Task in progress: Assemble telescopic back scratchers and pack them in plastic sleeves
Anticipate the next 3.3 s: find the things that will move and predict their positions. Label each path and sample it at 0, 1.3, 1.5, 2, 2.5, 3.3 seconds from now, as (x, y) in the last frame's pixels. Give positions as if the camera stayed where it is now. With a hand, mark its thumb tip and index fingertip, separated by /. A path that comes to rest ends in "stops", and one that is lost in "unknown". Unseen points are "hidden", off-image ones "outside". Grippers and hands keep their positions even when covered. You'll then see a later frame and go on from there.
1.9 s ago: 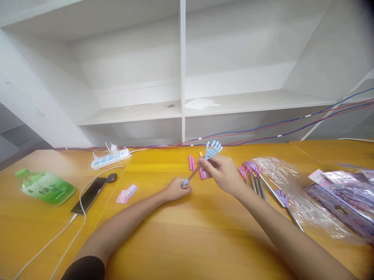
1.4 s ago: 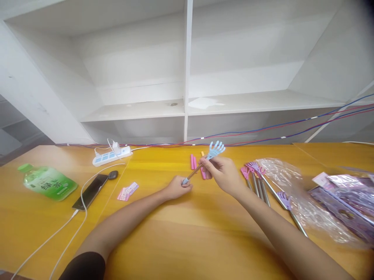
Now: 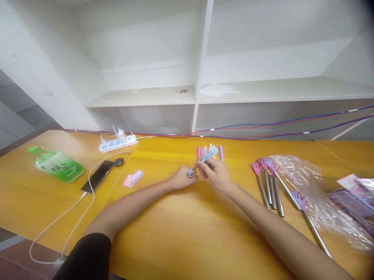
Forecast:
right hand: (197, 161)/(198, 170) (194, 166)/(196, 176) (194, 166)/(195, 176) (201, 159)/(201, 162) (222, 157)/(212, 153) (224, 164)/(209, 162)

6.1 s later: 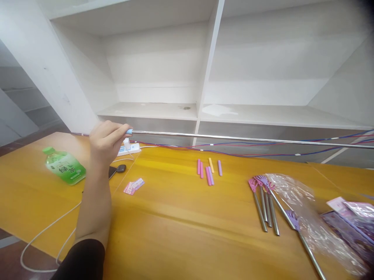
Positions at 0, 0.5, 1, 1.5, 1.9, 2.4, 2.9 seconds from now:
blue telescopic back scratcher: (248, 139) (246, 141) (220, 160) (205, 179) stops
left hand: (129, 134)/(130, 129) (128, 136)/(129, 133) (174, 162)/(176, 160) (193, 179)/(194, 176) (192, 178)/(192, 175) (193, 179)/(192, 175) (193, 177)/(189, 175)

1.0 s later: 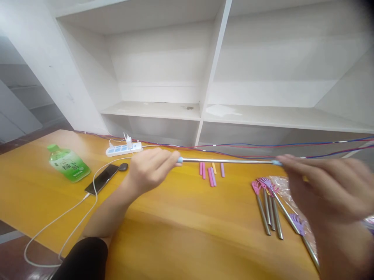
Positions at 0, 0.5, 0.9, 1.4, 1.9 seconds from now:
blue telescopic back scratcher: (225, 161) (209, 179) stops
left hand: (177, 162)/(180, 159) (197, 179)/(198, 176) (196, 178)/(195, 175) (197, 179)/(195, 175) (196, 177)/(192, 175)
right hand: (282, 158)/(283, 160) (247, 185)/(233, 181) (233, 180)/(231, 179) (232, 180)/(228, 178) (237, 177)/(229, 178)

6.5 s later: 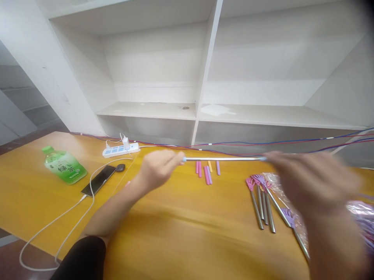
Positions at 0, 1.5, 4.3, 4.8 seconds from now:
blue telescopic back scratcher: (222, 159) (203, 172) (247, 137) (246, 137)
left hand: (177, 160)/(181, 158) (192, 172)/(186, 172) (130, 133)/(131, 129) (126, 132)/(128, 128)

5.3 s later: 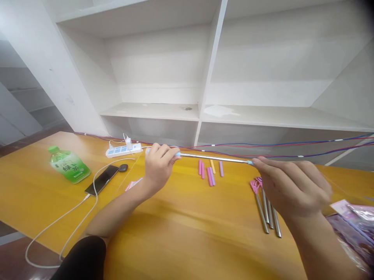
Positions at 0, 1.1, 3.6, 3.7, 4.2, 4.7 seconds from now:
blue telescopic back scratcher: (210, 158) (205, 177) (199, 172) (201, 175) (214, 183) (212, 172)
clear plastic sleeve: hidden hidden (303, 154) (276, 155) (197, 163) (190, 173)
left hand: (180, 155)/(178, 152) (198, 176)/(194, 173) (198, 180)/(202, 178) (203, 185)/(207, 182) (212, 197)/(209, 204) (201, 185)/(197, 197)
right hand: (261, 161)/(259, 164) (229, 183)/(224, 184) (308, 158)/(313, 178) (281, 157)/(287, 178) (230, 167)/(222, 177) (210, 166)/(209, 176)

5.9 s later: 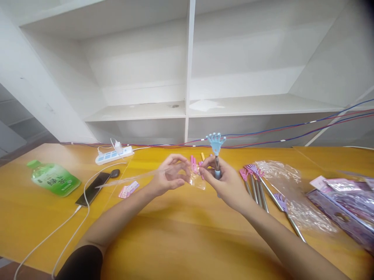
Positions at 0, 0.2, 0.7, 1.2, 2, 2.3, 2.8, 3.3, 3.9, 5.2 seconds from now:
blue telescopic back scratcher: (217, 166) (212, 158) (207, 163) (206, 163) (206, 164) (205, 164) (201, 166) (192, 171) (179, 171) (189, 174)
clear plastic sleeve: (158, 173) (152, 169) (148, 158) (147, 158) (152, 161) (152, 160) (168, 155) (172, 158) (161, 146) (187, 177)
left hand: (184, 182)/(185, 162) (182, 173)/(181, 158) (170, 157)/(173, 151) (172, 156)/(174, 154) (178, 163)/(180, 161) (177, 160)/(179, 159) (182, 166)/(180, 160) (187, 171)/(186, 169) (166, 149)/(167, 146) (199, 186)/(200, 187)
right hand: (199, 167)/(203, 169) (213, 163)/(210, 171) (208, 164)/(211, 172) (206, 165)/(206, 170) (209, 164)/(205, 169) (207, 164)/(203, 169) (200, 169)/(198, 175) (193, 177)/(192, 176) (197, 203)/(192, 190) (196, 195)/(194, 177)

